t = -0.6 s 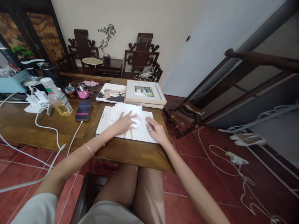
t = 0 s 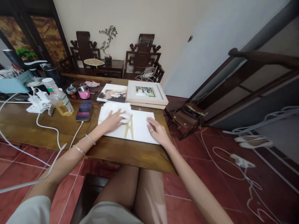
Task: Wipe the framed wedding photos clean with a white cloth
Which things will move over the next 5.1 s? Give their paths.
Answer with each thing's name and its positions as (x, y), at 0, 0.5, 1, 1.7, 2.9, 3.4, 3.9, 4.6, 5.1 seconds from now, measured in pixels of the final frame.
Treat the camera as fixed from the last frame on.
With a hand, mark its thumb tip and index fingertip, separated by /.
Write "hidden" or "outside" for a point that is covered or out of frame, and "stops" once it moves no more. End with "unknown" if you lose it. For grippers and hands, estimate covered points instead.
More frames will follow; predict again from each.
white cloth: (115, 114) (108, 125) (107, 122) (111, 111) (119, 109) (131, 126) (135, 121) (138, 114) (127, 111)
left hand: (122, 123)/(126, 123) (111, 136)/(117, 138) (112, 136)/(117, 137) (119, 123)/(121, 122) (131, 117)/(131, 116) (140, 138)/(141, 139) (144, 135)/(146, 135) (151, 121)/(152, 121) (138, 120)/(139, 121)

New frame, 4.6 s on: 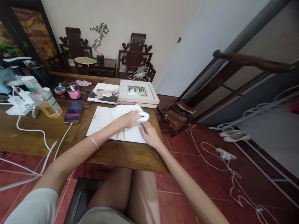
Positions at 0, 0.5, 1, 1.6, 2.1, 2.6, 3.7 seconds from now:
white cloth: (129, 114) (119, 111) (122, 121) (124, 127) (110, 109) (101, 131) (101, 110)
left hand: (143, 122)/(143, 121) (130, 121)/(131, 121) (131, 133)/(133, 132) (133, 140)/(134, 139) (120, 117)/(122, 115) (99, 144)/(107, 147) (111, 119)/(111, 118)

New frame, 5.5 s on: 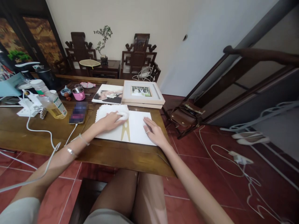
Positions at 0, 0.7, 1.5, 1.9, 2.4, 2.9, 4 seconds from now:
white cloth: (112, 114) (125, 125) (128, 127) (137, 141) (129, 115) hidden (127, 134)
left hand: (125, 121)/(124, 121) (136, 138)/(137, 136) (141, 142)/(142, 140) (150, 160)/(147, 158) (136, 124)/(139, 125) unknown
right hand: (144, 126)/(141, 119) (145, 126)/(142, 119) (146, 124)/(142, 118) (154, 119)/(147, 116) (145, 126)/(141, 120) (146, 126)/(142, 120) (148, 129)/(142, 120)

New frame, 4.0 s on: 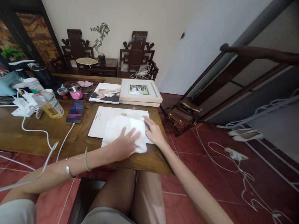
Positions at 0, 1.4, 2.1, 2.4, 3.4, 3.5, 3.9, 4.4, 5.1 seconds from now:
white cloth: (125, 133) (120, 111) (118, 112) (108, 114) (101, 114) (101, 119) (97, 131) (111, 110) (109, 109)
left hand: (136, 148)/(134, 146) (132, 120)/(133, 119) (130, 121)/(131, 120) (121, 122)/(122, 121) (113, 123)/(113, 123) (112, 130)/(112, 129) (105, 146)/(108, 147) (123, 113)/(120, 115) (123, 114)/(120, 114)

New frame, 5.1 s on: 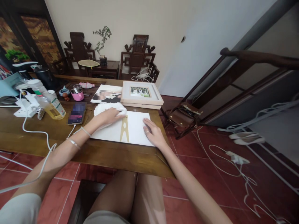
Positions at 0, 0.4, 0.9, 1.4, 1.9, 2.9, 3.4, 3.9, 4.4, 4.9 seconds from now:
white cloth: (110, 111) (124, 123) (124, 116) (128, 133) (126, 116) (137, 115) (127, 117) (127, 120) (126, 143) (120, 117)
left hand: (124, 116)/(121, 116) (135, 138)/(136, 137) (135, 128)/(136, 127) (141, 147)/(138, 144) (139, 127)/(139, 126) (142, 122)/(145, 125) (129, 128)/(138, 129) (130, 134)/(137, 133) (135, 160)/(135, 159) (126, 129)/(132, 128)

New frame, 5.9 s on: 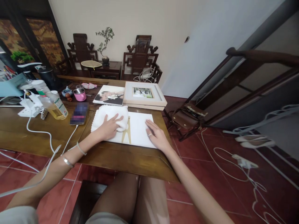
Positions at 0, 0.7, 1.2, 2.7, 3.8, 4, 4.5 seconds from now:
white cloth: (110, 119) (104, 113) (100, 134) hidden (131, 122) (130, 139) (139, 128)
left hand: (112, 130)/(121, 131) (116, 125)/(112, 125) (112, 154)/(111, 153) unknown
right hand: (147, 129)/(143, 122) (147, 129)/(144, 122) (147, 129)/(144, 122) (147, 129)/(143, 122) (148, 130)/(142, 121) (148, 130)/(142, 122) (155, 123)/(151, 118)

